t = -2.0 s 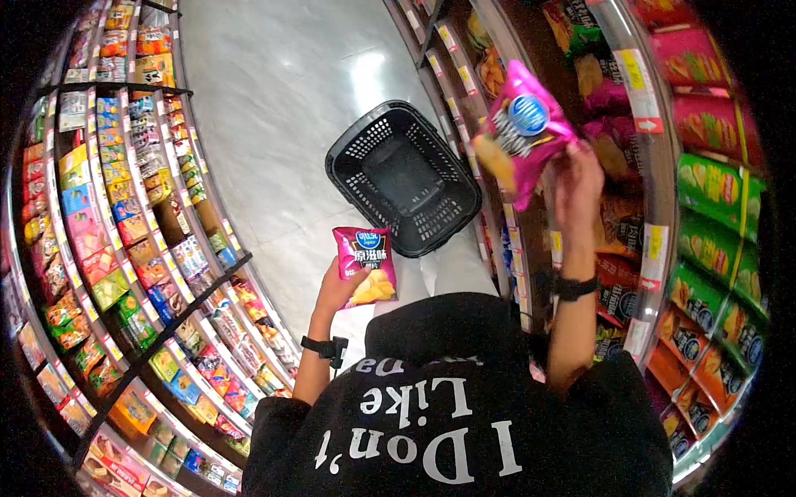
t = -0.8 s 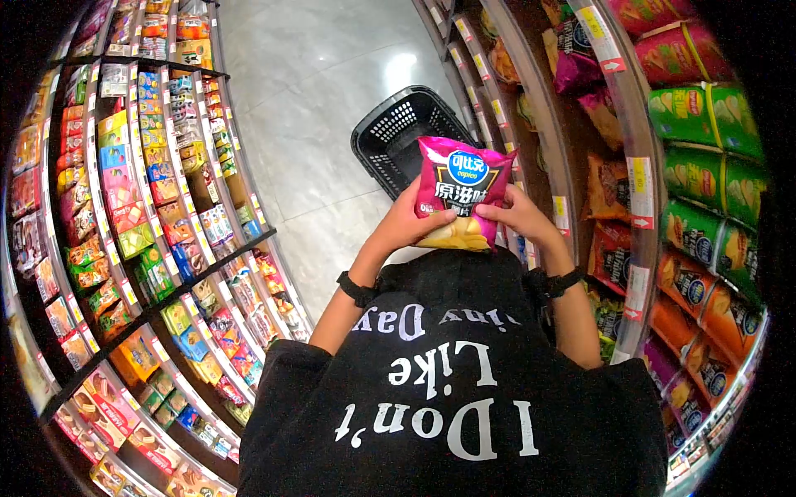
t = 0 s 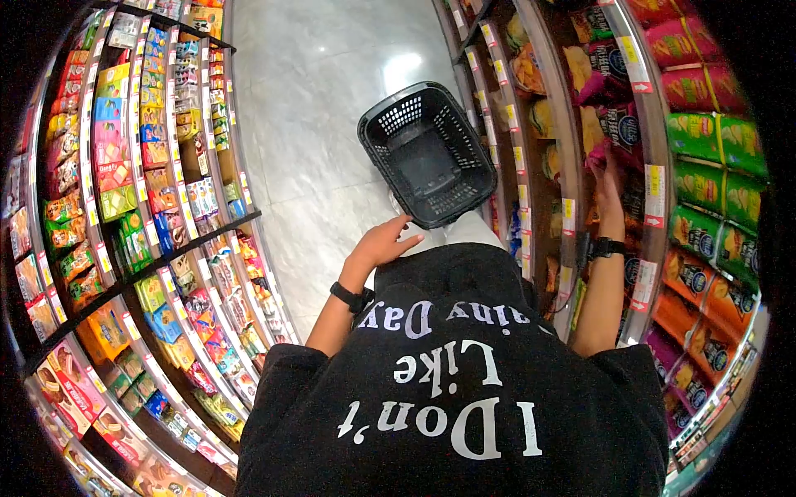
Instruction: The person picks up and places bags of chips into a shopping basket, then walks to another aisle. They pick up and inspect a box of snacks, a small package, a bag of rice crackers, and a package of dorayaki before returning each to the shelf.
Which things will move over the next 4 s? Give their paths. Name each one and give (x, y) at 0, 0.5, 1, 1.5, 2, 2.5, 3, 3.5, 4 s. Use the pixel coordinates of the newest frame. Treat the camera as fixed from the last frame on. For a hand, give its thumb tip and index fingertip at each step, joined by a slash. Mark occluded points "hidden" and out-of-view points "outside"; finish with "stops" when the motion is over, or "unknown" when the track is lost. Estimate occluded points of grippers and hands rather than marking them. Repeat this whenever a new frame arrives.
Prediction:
left hand: (423, 234)/(410, 217) (403, 234)/(390, 223) (365, 271)/(355, 268) (271, 248)/(271, 246) (223, 234)/(227, 232) (135, 178)/(124, 177) (108, 173)/(95, 175) (113, 180)/(103, 177) (104, 166)/(95, 163)
right hand: (607, 153)/(603, 139) (558, 173)/(556, 172) (497, 235)/(497, 239) (445, 221)/(446, 223) (373, 194)/(381, 194) (308, 119)/(313, 120) (245, 61)/(255, 61) (179, 90)/(187, 85) (121, 116)/(122, 109)

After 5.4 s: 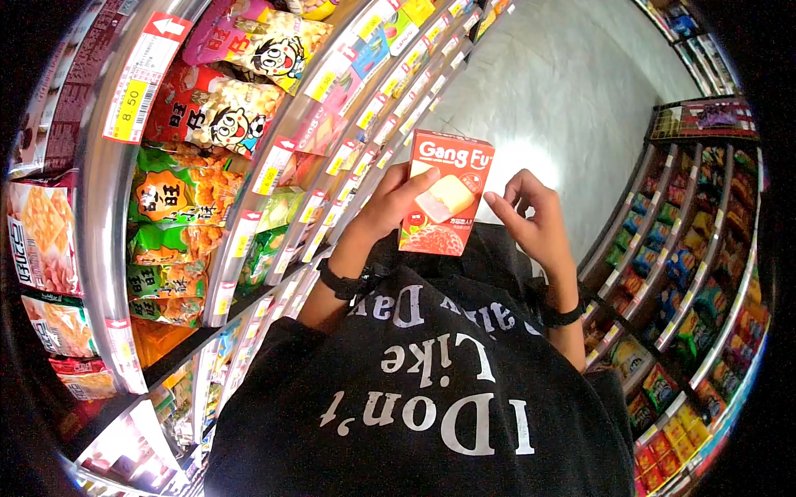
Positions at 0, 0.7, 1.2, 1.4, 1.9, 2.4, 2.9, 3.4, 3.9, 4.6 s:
red Gang Fu snack box: (444, 193) (465, 213) (486, 211) (473, 212) (490, 221) (463, 198) (330, 192) (310, 187) (297, 172) (303, 161)
left hand: (435, 166)/(447, 160) (460, 192)/(472, 192) (488, 245)/(476, 159) (484, 241)/(479, 163) (472, 227)/(489, 204) (448, 208)/(446, 180) (331, 200)/(316, 185) (314, 194)/(299, 185) (299, 188)/(277, 176) (298, 171)/(290, 167)
right hand: (488, 195)/(507, 199) (492, 203)/(496, 195) (480, 236)/(498, 205) (488, 249)/(495, 204) (491, 229)/(499, 195) (492, 206)/(494, 183) (492, 204)/(495, 198) (492, 201)/(494, 194) unknown

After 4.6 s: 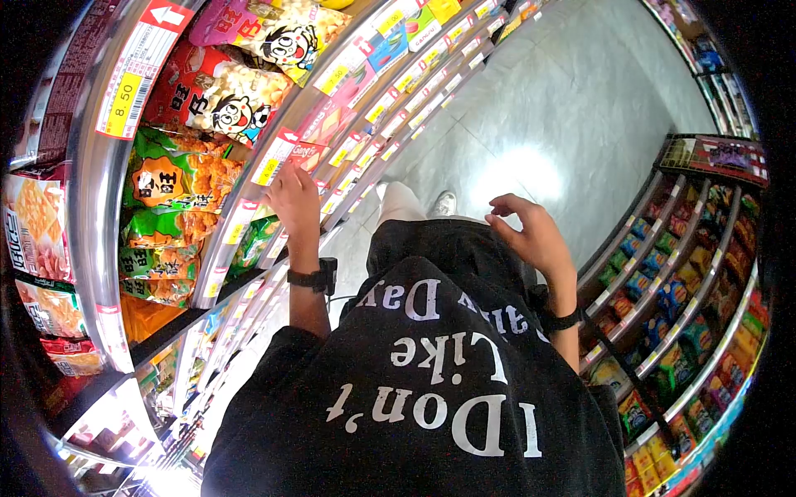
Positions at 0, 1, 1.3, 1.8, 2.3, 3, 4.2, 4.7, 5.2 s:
red Gang Fu snack box: (305, 158) (304, 171) stops
pink Gang Fu snack box: (327, 123) (333, 128) (340, 136) (464, 202) (483, 194) (445, 213) (462, 210) (459, 182) (342, 155)
left hand: (300, 162)/(292, 157) (336, 146)/(325, 132) (346, 154)/(340, 140) (441, 195)/(442, 166) (466, 201)/(447, 140) (424, 190)/(444, 166) (413, 226)/(454, 161) (432, 194)/(423, 156) (354, 163)/(341, 133)
right hand: (494, 216)/(496, 202) (500, 216)/(504, 204) (501, 215)/(504, 202) (482, 227)/(486, 191) (490, 221)/(495, 200) (475, 241)/(490, 182) (480, 240)/(525, 162) (481, 225)/(538, 163) (487, 217)/(520, 166)

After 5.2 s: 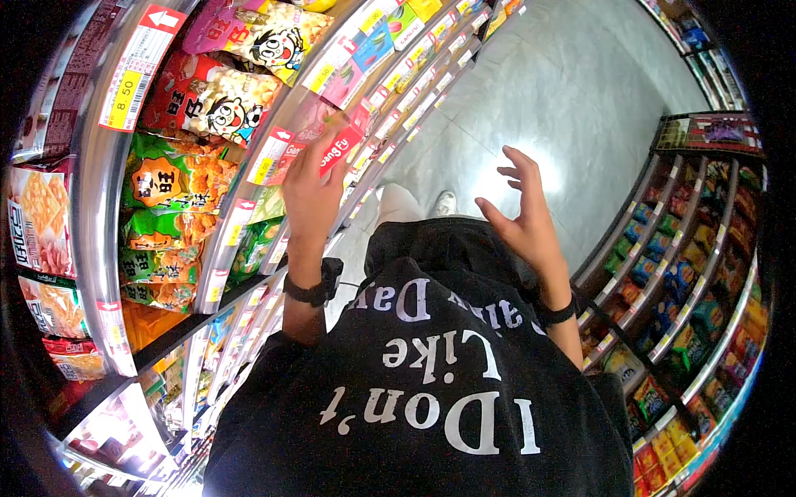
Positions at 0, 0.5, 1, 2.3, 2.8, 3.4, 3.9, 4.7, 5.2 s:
pink Gang Fu snack box: (333, 149) (326, 131) (322, 123) (326, 118) (326, 118) (326, 118) hidden hidden hidden
left hand: (345, 155)/(330, 127) (334, 149)/(329, 123) (330, 137)/(316, 109) (342, 136)/(318, 106) (408, 119)/(391, 83) (470, 23)/outside outside outside outside
right hand: (481, 198)/(508, 144) (494, 197)/(505, 168) (494, 204)/(498, 187) (507, 194)/(512, 180) (535, 177)/(538, 162) (578, 134)/(581, 127) (594, 39)/(597, 35) outside outside

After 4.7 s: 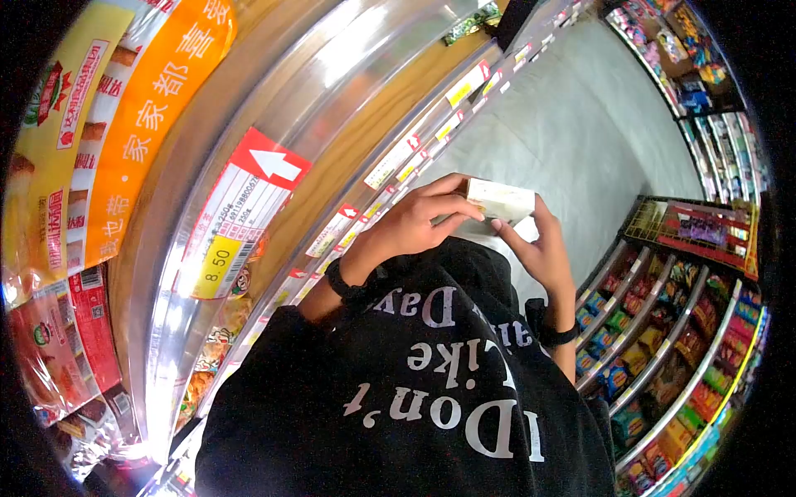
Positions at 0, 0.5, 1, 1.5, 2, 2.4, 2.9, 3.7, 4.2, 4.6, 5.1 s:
cream biscuit stick box: (498, 206) (503, 183) (467, 188) (486, 219) (503, 201) (496, 222) (502, 217) (503, 226) (484, 222) (441, 174) (427, 155)
left hand: (465, 215)/(478, 210) (477, 213)/(470, 170) (484, 218)/(471, 139) (477, 231)/(490, 194) (487, 204)/(481, 162) (487, 215)/(491, 181) (498, 255)/(503, 175) (485, 245)/(484, 219) (479, 233)/(490, 203) (434, 185)/(431, 168) (421, 165)/(417, 144)
right hand: (497, 220)/(508, 187) (502, 189)/(506, 170) (490, 203)/(490, 174) (505, 200)/(522, 160) (527, 199)/(542, 182) (534, 207)/(530, 203) (531, 212)/(532, 205) (509, 232)/(528, 217) (496, 235)/(510, 210) (510, 229)/(512, 215) (520, 231)/(521, 225)

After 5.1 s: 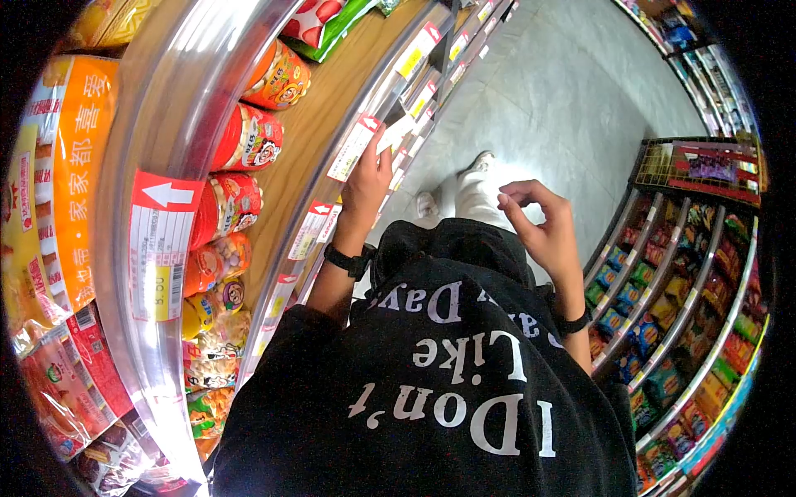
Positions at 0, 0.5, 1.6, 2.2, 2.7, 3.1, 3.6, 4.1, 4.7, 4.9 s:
left hand: (391, 145)/(381, 125) (390, 122)/(371, 125) (397, 121)/(372, 128) (405, 130)/(372, 120) (426, 116)/(396, 91) (472, 69)/(454, 36) (476, 88)/(471, 75) (493, 52)/(489, 40) (531, 37)/(527, 9) (562, 29)/outside
right hand: (504, 196)/(505, 188) (509, 193)/(509, 188) (519, 185)/(520, 179) (543, 160)/(542, 156) (569, 134)/(568, 133) (585, 72)/(581, 67) (472, 3)/outside (469, 9)/outside (576, 22)/(579, 6) (592, 27)/(587, 18)

